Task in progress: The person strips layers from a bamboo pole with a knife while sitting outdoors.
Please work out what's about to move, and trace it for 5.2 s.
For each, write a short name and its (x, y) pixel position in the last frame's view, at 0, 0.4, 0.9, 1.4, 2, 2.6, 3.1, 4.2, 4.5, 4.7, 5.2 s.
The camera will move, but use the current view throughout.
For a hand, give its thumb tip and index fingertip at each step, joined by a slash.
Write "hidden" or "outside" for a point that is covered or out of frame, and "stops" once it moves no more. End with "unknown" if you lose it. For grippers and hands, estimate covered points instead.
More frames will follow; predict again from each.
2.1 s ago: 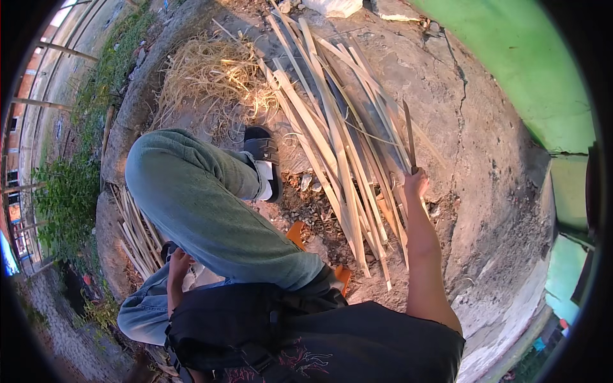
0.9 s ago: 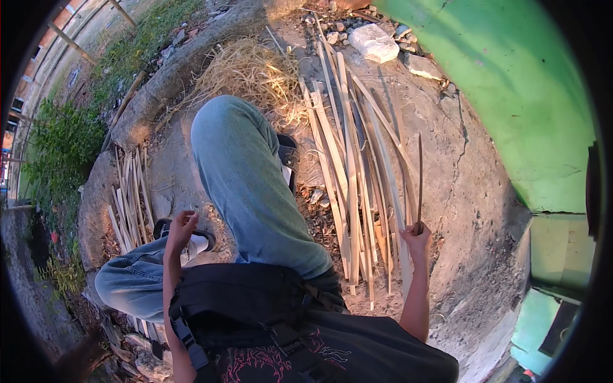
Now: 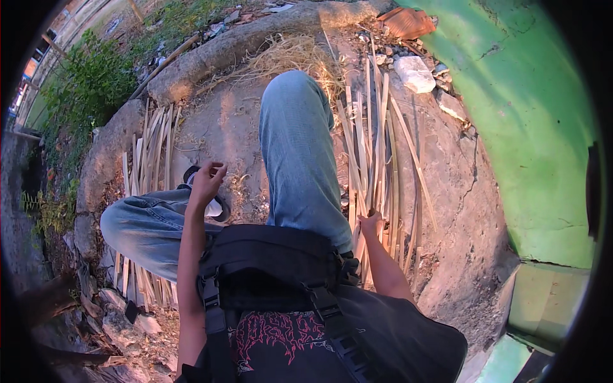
long dark-bladed knife: (373, 191) (378, 191) (463, 142) outside (221, 71) (195, 55) (204, 28) (238, 104) (233, 106) (220, 104) (202, 127)
green-skinned bamboo strip: hidden (387, 164) (400, 113) (263, 44) (125, 139) (114, 114) (122, 103) (106, 124) (103, 128) (103, 143) (101, 159)
left hand: (225, 164)/(221, 163) (227, 168)/(224, 169) (211, 122)/(213, 123) (130, 77)/(152, 72) (85, 137)/(94, 133) (98, 95)/(114, 100) (118, 78)/(119, 75) (61, 140)/(81, 108) (70, 127)/(79, 118) (57, 144)/(71, 135) (40, 206)/(59, 162)
right hand: (359, 213)/(372, 210) (365, 217)/(373, 214) (416, 192)/(429, 193) (378, 91)/(393, 80) (248, 109)/(257, 101) (223, 98)/(242, 92) (218, 80)/(236, 79) (250, 101)/(262, 89) (248, 110)/(256, 98) (238, 108)/(241, 99) (225, 133)/(223, 128)

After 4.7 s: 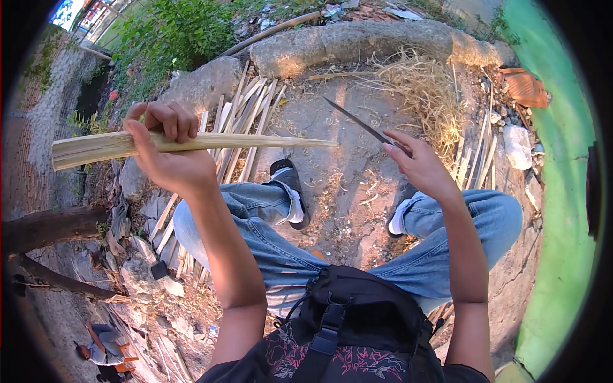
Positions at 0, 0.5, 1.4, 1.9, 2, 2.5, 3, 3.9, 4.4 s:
long dark-bladed knife: (366, 127) (338, 146) (292, 161) (306, 154) (303, 163) (280, 185) (264, 201) (274, 196) (278, 192)
green-skinned bamboo strip: (211, 141) (201, 163) (240, 220) (276, 229) (282, 233) (291, 223) (282, 212) (272, 204) (260, 216)
left hand: (125, 121)/(154, 111) (85, 209)/(125, 145) (59, 295)/(114, 303) (86, 325)/(145, 320) (104, 341)/(163, 338) (131, 354)/(177, 352) (110, 320)/(152, 332) (95, 292)/(140, 305) (93, 306)/(145, 310)
right hand: (389, 147)/(390, 132) (366, 171)/(360, 157) (348, 214)/(335, 183) (356, 207)/(342, 182) (356, 211)/(340, 189) (348, 235)/(330, 214) (334, 238)/(318, 217) (338, 244)/(331, 196) (345, 242)/(336, 195)

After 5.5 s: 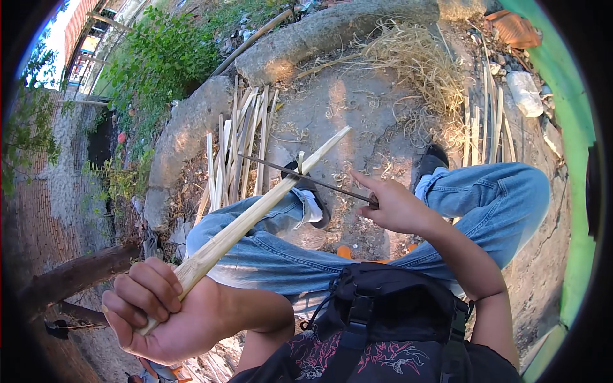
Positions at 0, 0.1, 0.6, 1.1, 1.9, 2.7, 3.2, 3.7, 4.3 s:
long dark-bladed knife: (308, 179) (309, 179) (304, 179) (306, 175) (317, 175) (314, 171) (310, 171) (321, 175) (322, 165)
green-skinned bamboo strip: (251, 217) (253, 217) (260, 211) (265, 214) (264, 213) (263, 212) (256, 209) (260, 213) (258, 207)
left hand: (108, 314)/(144, 325) (109, 318)/(147, 328) (111, 312)/(149, 324) (113, 316)/(148, 328) (111, 318)/(147, 331) (110, 328)/(149, 344) (92, 299)/(133, 328) (102, 318)/(137, 343) (96, 304)/(129, 331)
right hand: (365, 210)/(357, 173) (363, 210)/(356, 169) (355, 213)/(350, 174) (357, 205)/(353, 173) (354, 206)/(348, 176) (359, 198)/(353, 177) (351, 202)/(344, 180) (355, 206)/(349, 190) (356, 202)/(348, 183)

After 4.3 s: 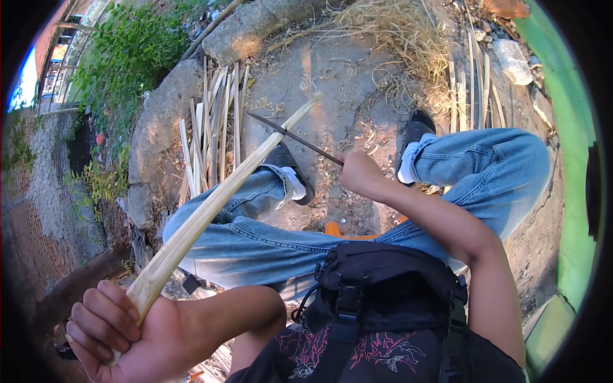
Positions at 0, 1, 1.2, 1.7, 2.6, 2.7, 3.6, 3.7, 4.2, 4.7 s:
long dark-bladed knife: (297, 139) (262, 155) (294, 132) (306, 131) (338, 152) (346, 130) (269, 139) (296, 131) (270, 164) (303, 144)
green-skinned bamboo strip: (218, 199) (200, 202) (203, 201) (207, 196) (181, 200) (179, 201) (144, 250) (148, 239) (185, 257) (217, 233)
left hand: (68, 337)/(107, 358) (59, 322)/(93, 345) (63, 321)/(97, 346) (68, 329)/(97, 350) (65, 326)/(93, 334) (63, 331)/(95, 334) (80, 364)/(127, 357) (79, 346)/(123, 342) (89, 382)/(133, 382) unknown
right hand: (337, 176)/(328, 157) (316, 184)/(312, 175) (332, 161)/(330, 148) (327, 165)/(323, 151) (352, 165)/(359, 149) (361, 151)/(364, 140) (319, 173)/(307, 155) (325, 165)/(316, 150) (319, 188)/(304, 169) (331, 174)/(321, 159)

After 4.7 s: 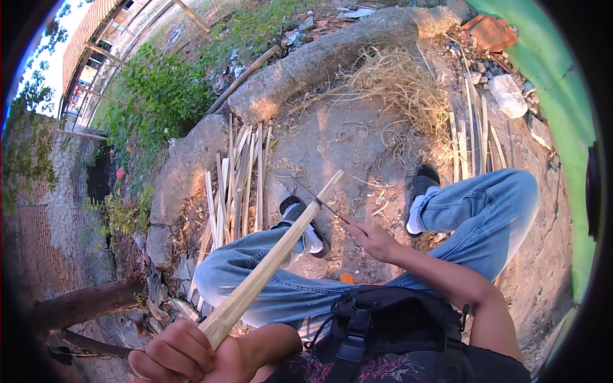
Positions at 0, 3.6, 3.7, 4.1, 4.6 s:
long dark-bladed knife: (323, 202) hidden (565, 175) (312, 190) (275, 211)
green-skinned bamboo strip: (268, 265) (232, 260) (232, 271) (250, 257) (257, 254)
left hand: outside outside/(160, 375) outside outside/(166, 382) outside

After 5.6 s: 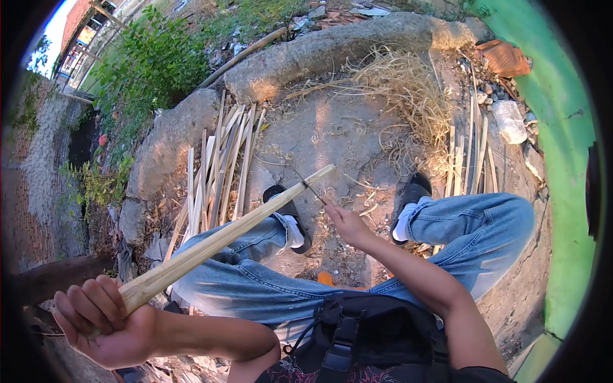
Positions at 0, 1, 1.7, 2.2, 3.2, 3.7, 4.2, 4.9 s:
long dark-bladed knife: (308, 187) (278, 187) (324, 182) (298, 178) (344, 189) (334, 174) (208, 202) (231, 243)
green-skinned bamboo strip: (228, 235) (222, 230) (222, 223) (220, 226) (180, 271) (144, 296) (191, 266) (248, 294)
left hand: (59, 315)/(87, 328) (44, 302)/(71, 321) (46, 279)/(70, 304) (46, 285)/(74, 307) (48, 330)/(81, 345) (56, 346)/(52, 293) (53, 335)/(90, 337) outside/(165, 372)
right hand: (327, 203)/(324, 193) (318, 213)/(311, 205) (333, 208)/(330, 201) (327, 205)/(325, 196) (357, 211)/(356, 196) (347, 210)/(345, 189) (302, 265)/(281, 232) (331, 320)/(307, 271)

